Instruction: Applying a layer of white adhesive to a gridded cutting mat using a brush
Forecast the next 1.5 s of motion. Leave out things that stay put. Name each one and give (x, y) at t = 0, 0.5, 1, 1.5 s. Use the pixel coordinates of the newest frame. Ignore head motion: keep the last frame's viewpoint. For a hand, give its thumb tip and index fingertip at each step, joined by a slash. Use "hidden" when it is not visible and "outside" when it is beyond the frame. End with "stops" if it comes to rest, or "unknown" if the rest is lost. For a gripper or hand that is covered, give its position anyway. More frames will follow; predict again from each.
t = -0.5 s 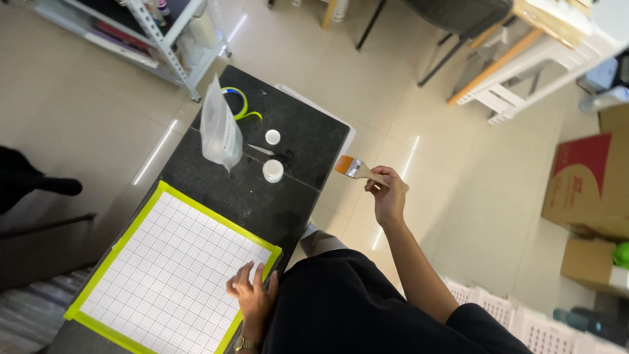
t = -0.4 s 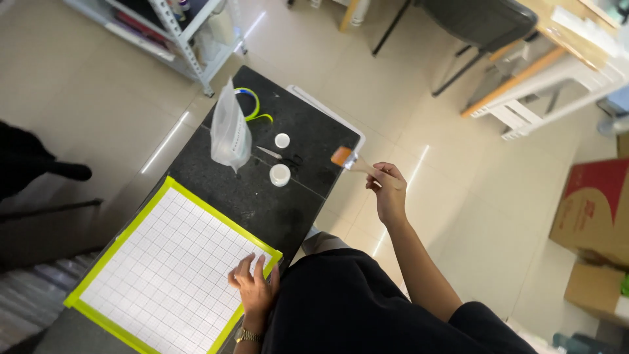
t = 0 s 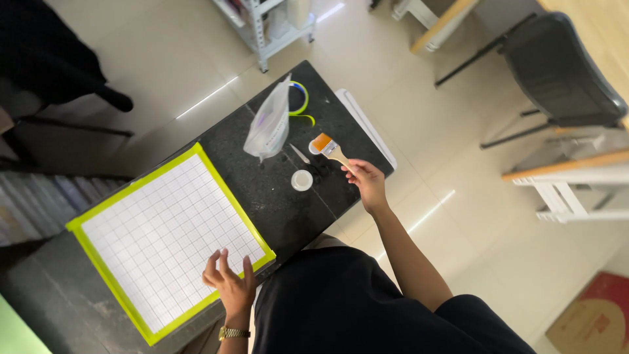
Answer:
wooden paintbrush with orange bristles: (337, 155) (322, 151) (325, 153) (327, 154)
left hand: (246, 259)/(227, 251) (244, 276)/(220, 274) (235, 281)/(209, 279) (115, 352)/(110, 348)
right hand: (354, 165)/(348, 160) (333, 163)/(331, 159) (342, 166)/(339, 156) (381, 180)/(371, 181)

